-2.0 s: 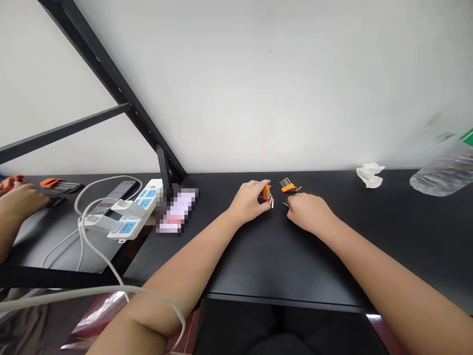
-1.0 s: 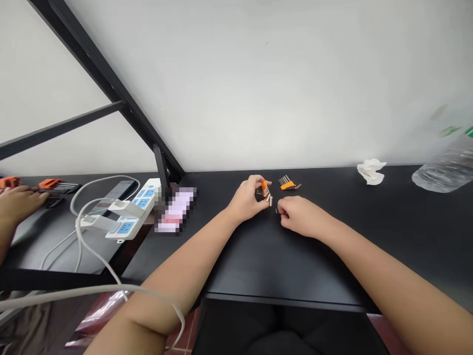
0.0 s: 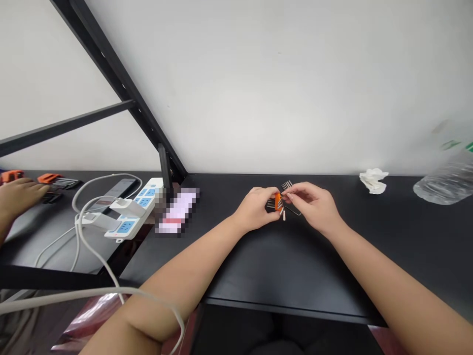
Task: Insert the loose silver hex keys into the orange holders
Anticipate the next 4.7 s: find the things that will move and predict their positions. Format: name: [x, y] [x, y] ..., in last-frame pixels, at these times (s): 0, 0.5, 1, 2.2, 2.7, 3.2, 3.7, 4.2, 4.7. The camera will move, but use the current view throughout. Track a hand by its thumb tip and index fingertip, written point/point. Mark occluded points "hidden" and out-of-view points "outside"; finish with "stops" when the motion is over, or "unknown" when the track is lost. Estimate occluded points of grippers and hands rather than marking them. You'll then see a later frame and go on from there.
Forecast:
largest silver hex key: [284, 215] [284, 214] [284, 216] [281, 210] [281, 211] [282, 214] [287, 218] [287, 214] [281, 206]
tiny silver hex key: [293, 211] hidden hidden [289, 208] [285, 197] [286, 199] [284, 198] hidden hidden
left hand: [278, 212]/[281, 197] [278, 213]/[282, 198] [279, 213]/[283, 198] [277, 207]/[281, 191] [277, 209]/[281, 194] [277, 211]/[282, 196] [280, 216]/[284, 198] [281, 212]/[283, 194] [275, 205]/[272, 190]
right hand: [289, 195]/[287, 195] [290, 197]/[284, 198] [290, 199]/[282, 202] [295, 210]/[297, 212] [293, 207]/[293, 207] [293, 204]/[292, 208] [290, 198]/[284, 193] [280, 197]/[281, 197] [280, 207]/[279, 201]

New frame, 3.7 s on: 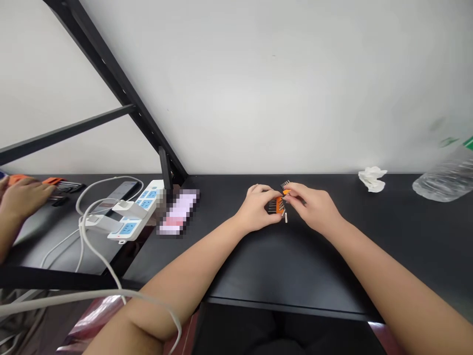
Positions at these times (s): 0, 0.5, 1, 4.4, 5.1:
orange hex key holder: [279, 205] [279, 203] [271, 198] [270, 197] [264, 193]
largest silver hex key: [286, 217] [286, 213] [279, 205] [282, 212] [282, 212]
left hand: [280, 215]/[283, 198] [280, 211]/[282, 194] [275, 205]/[272, 189] [275, 205]/[272, 189] [268, 199]/[267, 186]
right hand: [289, 197]/[283, 192] [279, 196]/[280, 196] [279, 206]/[279, 200] [284, 208]/[284, 202] [298, 200]/[292, 195]

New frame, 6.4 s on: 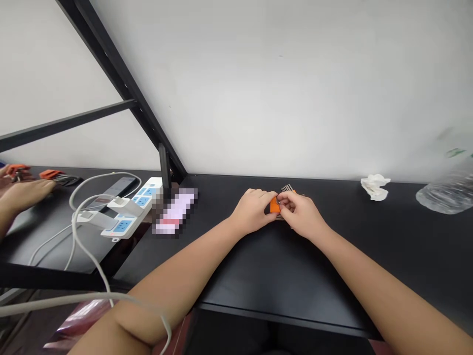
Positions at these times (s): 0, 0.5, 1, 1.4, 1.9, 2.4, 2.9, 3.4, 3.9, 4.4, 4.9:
orange hex key holder: [274, 206] [265, 197] [274, 204] [275, 206] [272, 203] [265, 198] [266, 199] [274, 207] [267, 200] [265, 199] [276, 209]
small silver hex key: hidden hidden hidden hidden [279, 199] [286, 212] [288, 214] hidden hidden hidden hidden
thin silver hex key: hidden hidden hidden hidden hidden hidden hidden [280, 200] [293, 204] [289, 214] hidden
left hand: [276, 212]/[277, 199] [269, 203]/[268, 189] [275, 210]/[275, 195] [276, 211]/[278, 200] [275, 211]/[275, 195] [269, 205]/[268, 191] [270, 206]/[269, 192] [275, 214]/[278, 198] [270, 207]/[269, 192] [269, 205]/[268, 190] [277, 215]/[280, 202]
right hand: [282, 208]/[276, 201] [297, 214]/[293, 215] [281, 207]/[281, 206] [279, 204]/[275, 201] [280, 201]/[281, 196] [298, 211]/[296, 213] [298, 213]/[292, 215] [281, 205]/[279, 201] [302, 208]/[297, 208] [296, 214]/[293, 221] [278, 206]/[280, 205]

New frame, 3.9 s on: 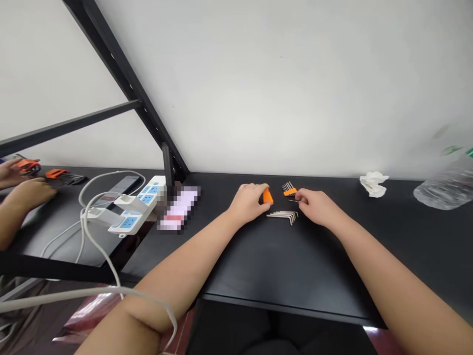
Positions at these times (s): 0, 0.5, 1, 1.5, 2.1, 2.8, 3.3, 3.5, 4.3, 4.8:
orange hex key holder: [268, 197] [266, 196] [276, 205] [279, 205] [264, 193] [265, 193] [265, 194] [264, 193] [272, 199] [266, 193]
largest silver hex key: [279, 216] [279, 216] [279, 216] [279, 216] [279, 216] [277, 213] [284, 207] [284, 207] [283, 203] [270, 202]
thin silver hex key: [293, 201] [289, 210] hidden hidden hidden hidden hidden hidden hidden hidden
tiny silver hex key: hidden hidden hidden [284, 199] [290, 207] hidden hidden hidden hidden hidden
left hand: [271, 204]/[270, 189] [270, 202]/[269, 188] [278, 212]/[280, 199] [280, 213]/[285, 200] [267, 199]/[268, 184] [267, 199]/[268, 185] [267, 200]/[269, 185] [267, 200]/[268, 185] [275, 205]/[276, 190] [266, 202]/[271, 185]
right hand: [302, 204]/[297, 205] [297, 210]/[294, 217] [279, 203]/[280, 202] [287, 204]/[286, 208] [302, 211]/[305, 213] [290, 215]/[290, 214] [296, 210]/[295, 214] [296, 208]/[294, 210] [285, 204]/[284, 205] [297, 208]/[294, 211]

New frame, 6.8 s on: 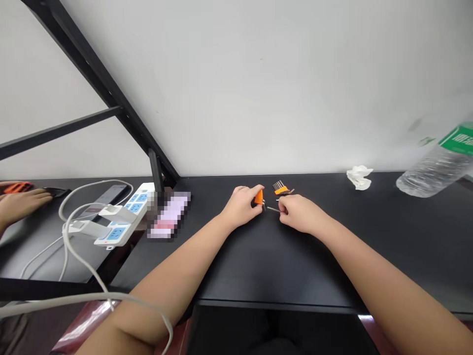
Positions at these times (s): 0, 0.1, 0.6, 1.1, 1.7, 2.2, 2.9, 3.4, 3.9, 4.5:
medium-long silver hex key: [273, 209] [271, 203] [271, 199] [270, 199] [265, 199] [268, 198] hidden hidden hidden hidden
medium silver hex key: hidden hidden hidden hidden hidden [282, 200] [271, 201] stops
right hand: [288, 213]/[287, 215] [285, 209]/[283, 211] [283, 201]/[278, 203] [283, 203]/[277, 207] [289, 202]/[286, 202] [291, 203]/[289, 205] [281, 207]/[280, 209] [278, 202]/[274, 205] [281, 202]/[276, 206] [273, 200]/[271, 201]

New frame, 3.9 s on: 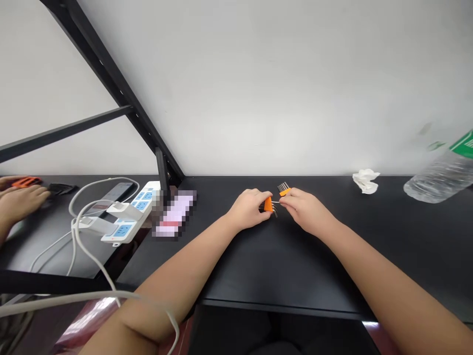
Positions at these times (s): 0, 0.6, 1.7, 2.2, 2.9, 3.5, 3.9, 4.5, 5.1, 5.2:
small silver hex key: hidden hidden hidden hidden hidden [291, 202] [287, 201] [280, 200] stops
right hand: [286, 203]/[281, 207] [279, 200]/[276, 202] [286, 208]/[285, 208] [285, 203]/[280, 206] [277, 199]/[279, 199] [300, 201]/[297, 205] [297, 209]/[296, 211] [292, 209]/[291, 211] [286, 202]/[284, 206] [286, 201]/[284, 204]

